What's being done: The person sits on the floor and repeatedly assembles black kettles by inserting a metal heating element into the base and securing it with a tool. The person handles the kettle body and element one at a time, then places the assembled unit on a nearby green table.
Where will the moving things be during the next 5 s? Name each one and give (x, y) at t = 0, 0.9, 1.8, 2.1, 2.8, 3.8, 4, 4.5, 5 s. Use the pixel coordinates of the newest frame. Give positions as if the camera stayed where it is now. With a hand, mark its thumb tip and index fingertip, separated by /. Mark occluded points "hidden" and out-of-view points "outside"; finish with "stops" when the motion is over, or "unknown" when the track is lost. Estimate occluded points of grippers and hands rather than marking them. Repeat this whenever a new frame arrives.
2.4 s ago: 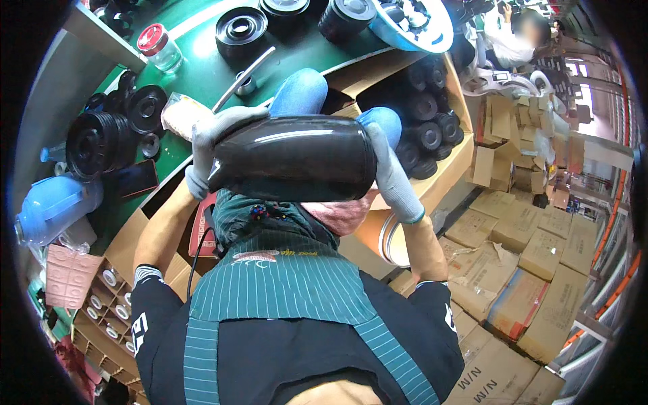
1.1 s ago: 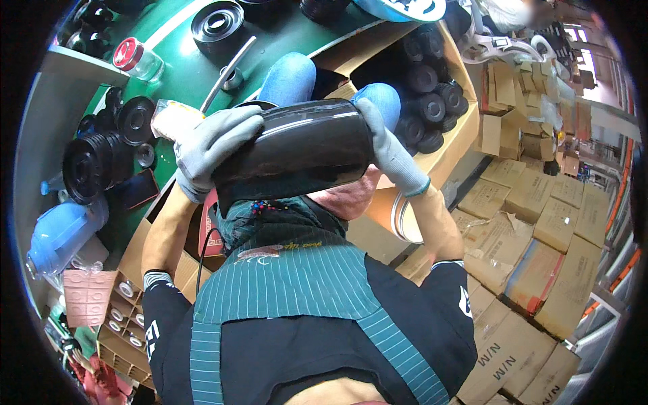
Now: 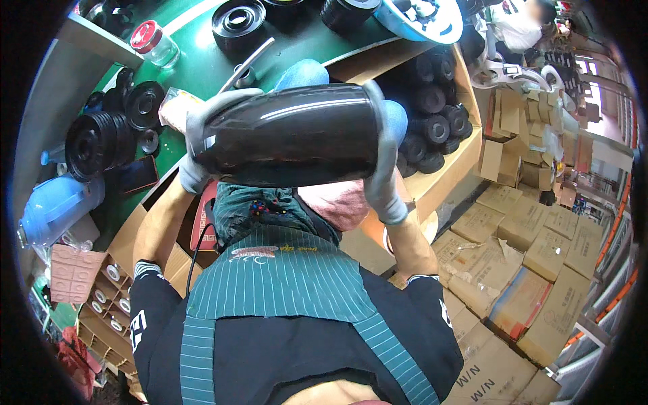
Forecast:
black kettle: (289, 137) (284, 143) (302, 165) (297, 178) stops
metal T-handle wrench: (244, 71) (244, 71) (250, 60) (341, 131) (327, 142) (330, 155) (324, 156) (312, 170) (312, 143)
left hand: (249, 131)/(256, 99) (219, 126)/(252, 114) (244, 74)/(242, 51) (304, 150)/(324, 121) (385, 208)/(399, 166) (386, 121)/(378, 138) (400, 140)/(393, 161) (300, 79)/(299, 65) (319, 169)/(297, 154)
right hand: (379, 133)/(370, 92) (359, 167)/(379, 94) (318, 158)/(327, 107) (401, 111)/(365, 88) (278, 72)/(248, 93) (306, 257)/(320, 242) (272, 240)/(272, 226) (370, 84)/(314, 62) (354, 70)/(295, 57)

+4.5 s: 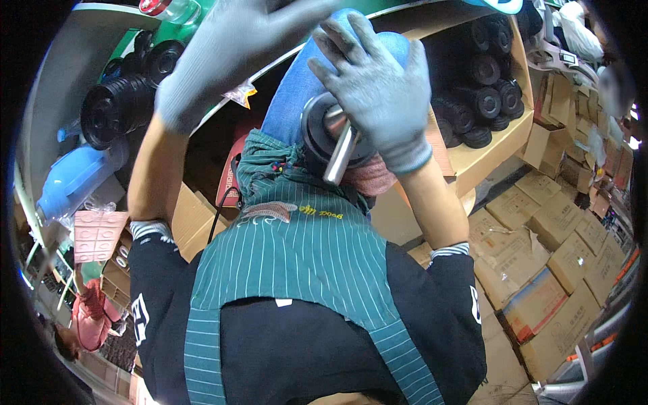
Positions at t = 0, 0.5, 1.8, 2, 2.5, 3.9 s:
black kettle: (329, 144) (329, 144) (336, 137) (335, 138) (368, 71) outside
metal T-handle wrench: (344, 137) (343, 102) (299, 54) (266, 29) (275, 21) (275, 21)
left hand: (332, 32)/(331, 15) (354, 134)/(329, 116) (281, 74)/(268, 70) (254, 46)/(241, 42) (268, 107)/(268, 82) unknown
right hand: (418, 44)/(351, 13) (401, 25)/(328, 8) (333, 151)/(376, 102) (325, 171)/(362, 123) (455, 105)/(436, 70) (384, 63)/(349, 60)

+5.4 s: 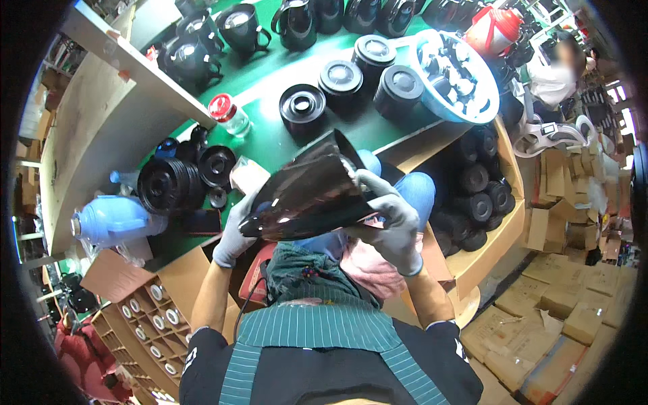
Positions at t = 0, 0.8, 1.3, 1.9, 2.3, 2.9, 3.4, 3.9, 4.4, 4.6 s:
black kettle: (307, 192) (260, 187) (294, 190) (330, 195) (356, 210) (346, 236) (357, 224) (344, 223) stops
round black kettle base cap: (302, 104) (304, 112) (332, 171) (386, 190) (408, 209) (388, 247) (408, 223) (412, 233) (408, 237) (399, 228)
left hand: (276, 221)/(270, 186) (260, 212)/(260, 187) (277, 217)/(279, 198) (282, 202)/(286, 189) (295, 190)/(298, 170) (310, 242)/(332, 220) (295, 201)/(302, 179) (281, 204)/(289, 192) (282, 195)/(292, 188) (299, 205)/(310, 185)
right hand: (344, 231)/(359, 206) (320, 111)/(327, 115) (335, 218)/(346, 183) (396, 230)/(400, 183) (413, 223)/(407, 174) (369, 292)/(383, 229) (439, 202)/(405, 174) (404, 274)/(412, 179) (378, 288)/(422, 210) (406, 207)/(389, 186)

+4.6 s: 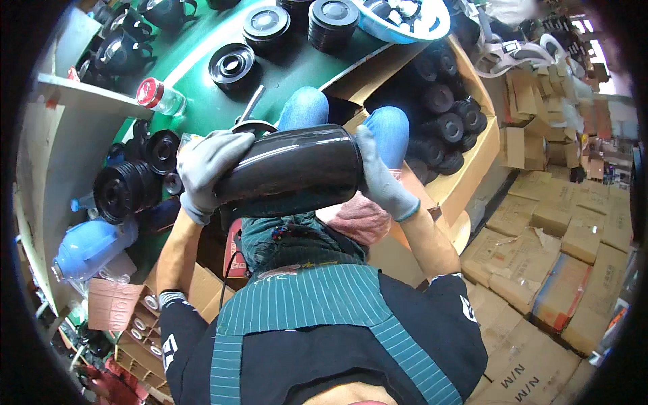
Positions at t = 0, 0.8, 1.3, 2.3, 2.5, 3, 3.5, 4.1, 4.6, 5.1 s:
black kettle: (289, 170) (291, 170) (343, 165) (368, 161) (363, 170) (320, 189) (313, 201) stops
metal T-handle wrench: (250, 106) (250, 106) (250, 106) (250, 106) (250, 106) (245, 118) (332, 161) (325, 169) (327, 165) (323, 197)
round black kettle base cap: (355, 160) (356, 157) hidden hidden hidden (317, 171) (317, 191) stops
left hand: (241, 162)/(246, 137) (244, 165)/(247, 141) (304, 178)/(311, 128) (366, 219)/(351, 170) (358, 221)/(340, 180) (246, 133)/(233, 109) (308, 183)/(329, 150) (310, 141)/(304, 111) (369, 103)/(381, 126) (299, 56)/(305, 59)
right hand: (358, 135)/(337, 119) (372, 157)/(348, 112) (378, 157)/(369, 132) (337, 211)/(349, 165) (387, 168)/(371, 164) (307, 185)/(317, 140) (406, 127)/(364, 108) (337, 147)/(340, 137) (314, 262)/(334, 250) (366, 109)/(302, 102)

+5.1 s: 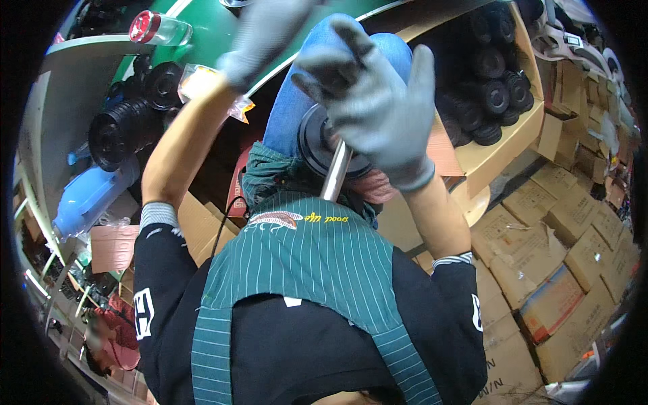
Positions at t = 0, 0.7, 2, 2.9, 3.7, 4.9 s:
metal T-handle wrench: (339, 162) (354, 122) (355, 159) (325, 101) (335, 130) (256, 37)
left hand: outside (341, 135)/(300, 137) (337, 118)/(321, 104) (364, 71)/(348, 81) (424, 85)/(402, 107) (234, 48)/(241, 54)
right hand: (414, 53)/(325, 32) (453, 62)/(398, 20) (419, 166)/(402, 187) (353, 215)/(368, 205) (317, 248)/(336, 232) (319, 186)/(326, 133)

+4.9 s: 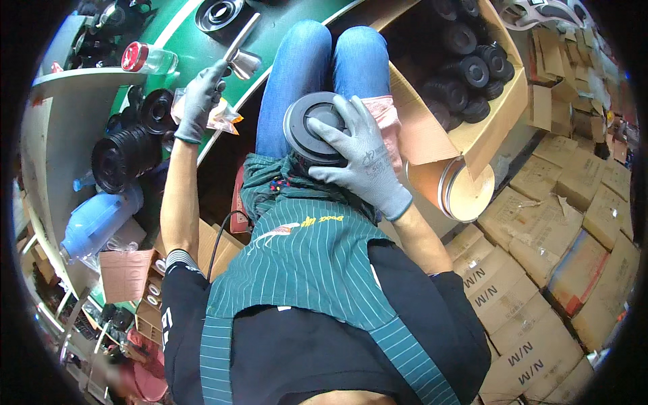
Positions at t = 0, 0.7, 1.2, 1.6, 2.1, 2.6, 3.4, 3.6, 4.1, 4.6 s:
black kettle: (320, 140) (319, 144) (319, 144) (319, 144) (319, 144) (319, 144) (320, 143) (323, 138) (310, 37) outside
metal T-handle wrench: (238, 51) (330, 105) (309, 98) (310, 102) (313, 86) (317, 97) (238, 47) (235, 61) (230, 63) (230, 63)
left hand: (220, 64)/(227, 70) (296, 120)/(294, 85) (322, 132)/(279, 94) (329, 151)/(304, 110) (334, 118)/(291, 101) (334, 127)/(308, 88) (261, 73)/(252, 54) (241, 76)/(233, 56) (261, 104)/(242, 71) outside
right hand: (313, 177)/(311, 122) (391, 67)/(365, 52) (294, 34)/(267, 38) (300, 38)/(274, 41) (303, 39)/(281, 31) (338, 45)/(315, 38) (338, 159)/(356, 93) (330, 169)/(348, 109) (388, 22)/(362, 15) (369, 38)/(332, 38)

